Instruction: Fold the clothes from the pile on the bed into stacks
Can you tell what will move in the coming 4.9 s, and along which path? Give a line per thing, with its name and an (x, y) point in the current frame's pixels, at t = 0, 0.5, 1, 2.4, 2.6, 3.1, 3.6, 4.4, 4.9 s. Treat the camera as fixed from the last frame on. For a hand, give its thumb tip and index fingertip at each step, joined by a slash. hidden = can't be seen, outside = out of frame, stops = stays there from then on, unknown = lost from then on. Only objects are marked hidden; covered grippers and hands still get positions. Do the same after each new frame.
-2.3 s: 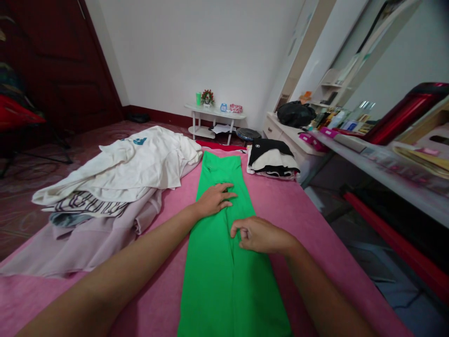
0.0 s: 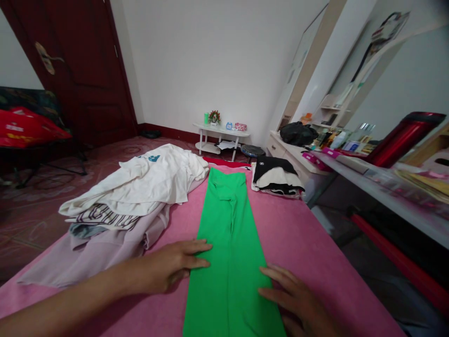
green buttoned shirt: (229, 239) (229, 246) (233, 235) (230, 234) (230, 234) (253, 145) (229, 197) stops
left hand: (188, 275)/(216, 267) outside (216, 210)/(217, 212) (214, 199)/(215, 191) (216, 198)/(210, 184) (224, 143)/(218, 121) (203, 206)/(209, 210) (210, 216)/(207, 196) (204, 206)/(201, 212)
right hand: (282, 312)/(262, 292) (264, 321)/(252, 311) unknown

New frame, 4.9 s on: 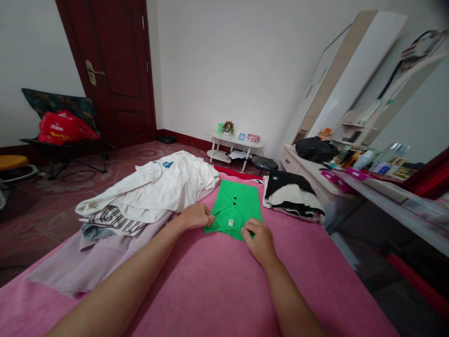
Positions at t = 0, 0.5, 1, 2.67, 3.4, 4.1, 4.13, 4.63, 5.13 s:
green buttoned shirt: (236, 210) (237, 209) (243, 224) (301, 169) (291, 190) (295, 195) stops
left hand: (212, 219)/(208, 225) (222, 220)/(212, 219) (238, 243)/(237, 238) (223, 217)/(225, 208) (223, 216)/(225, 205) (224, 217)/(227, 212) (224, 218)/(227, 212) (210, 207)/(213, 195) (176, 201)/(182, 198)
right hand: (245, 228)/(243, 234) (250, 222)/(261, 220) (245, 215)/(247, 211) (303, 165)/(305, 163) (297, 186)/(307, 181) (250, 212)/(259, 206) (246, 213)/(255, 207) (237, 217)/(234, 214) (237, 218)/(234, 216)

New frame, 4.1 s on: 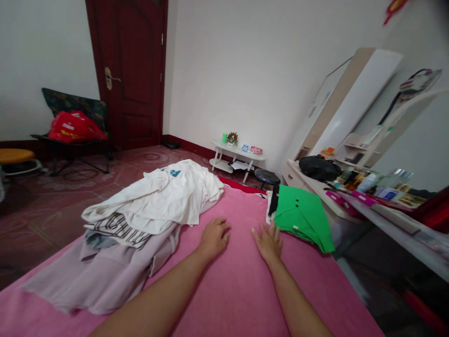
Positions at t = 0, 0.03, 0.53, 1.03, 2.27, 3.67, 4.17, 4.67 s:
white Popeye T-shirt: (172, 187) (172, 187) (172, 187) (172, 189) (211, 229) (262, 225) (244, 226) (236, 230)
left hand: (228, 234)/(231, 228) (228, 234)/(231, 228) (215, 221)/(219, 209) (182, 213)/(188, 210) (253, 270)/(252, 265) (186, 183)/(182, 186) (186, 183)/(184, 181) (204, 220)/(215, 208)
right hand: (254, 229)/(263, 223) (250, 230)/(259, 224) (242, 234)/(239, 231) (241, 235)/(238, 233) unknown

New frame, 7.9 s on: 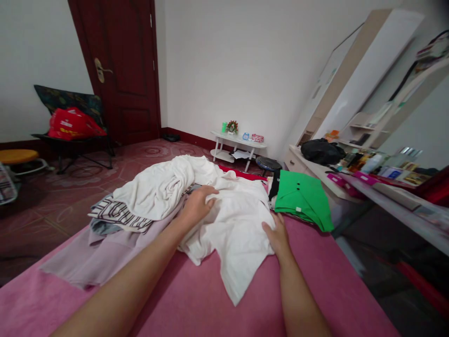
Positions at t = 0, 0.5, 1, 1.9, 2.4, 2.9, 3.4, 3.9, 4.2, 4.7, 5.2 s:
white Popeye T-shirt: (235, 222) (229, 225) (229, 225) (233, 254) (235, 275) (232, 262) (230, 254) (230, 254) (230, 254) (228, 255) (225, 251)
left hand: (213, 201)/(217, 196) (215, 222)/(220, 211) (185, 286)/(196, 246) unknown
right hand: (265, 221)/(272, 208) (249, 232)/(260, 214) (244, 287)/(228, 274) unknown

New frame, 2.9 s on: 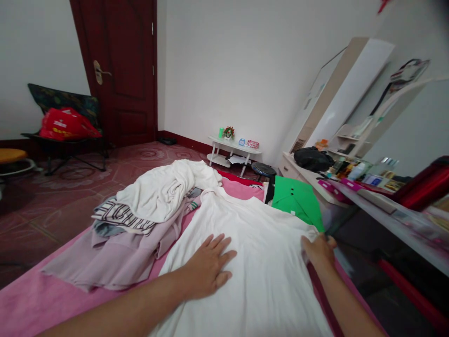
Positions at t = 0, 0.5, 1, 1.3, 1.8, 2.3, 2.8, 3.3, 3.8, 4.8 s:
white Popeye T-shirt: (232, 263) (229, 256) (229, 256) (229, 256) (228, 255) (225, 252) (225, 247) (229, 243) (226, 262) (230, 261)
left hand: (229, 276)/(238, 253) (185, 223)/(195, 209) (178, 222)/(186, 224) (208, 218)/(202, 226) (210, 193)/(212, 189) (207, 182)/(206, 181) unknown

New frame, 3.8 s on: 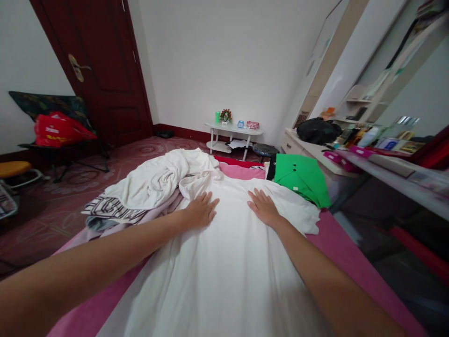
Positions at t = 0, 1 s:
left hand: (214, 212)/(217, 199) (207, 192)/(210, 172)
right hand: (249, 202)/(249, 192) (279, 202)/(274, 186)

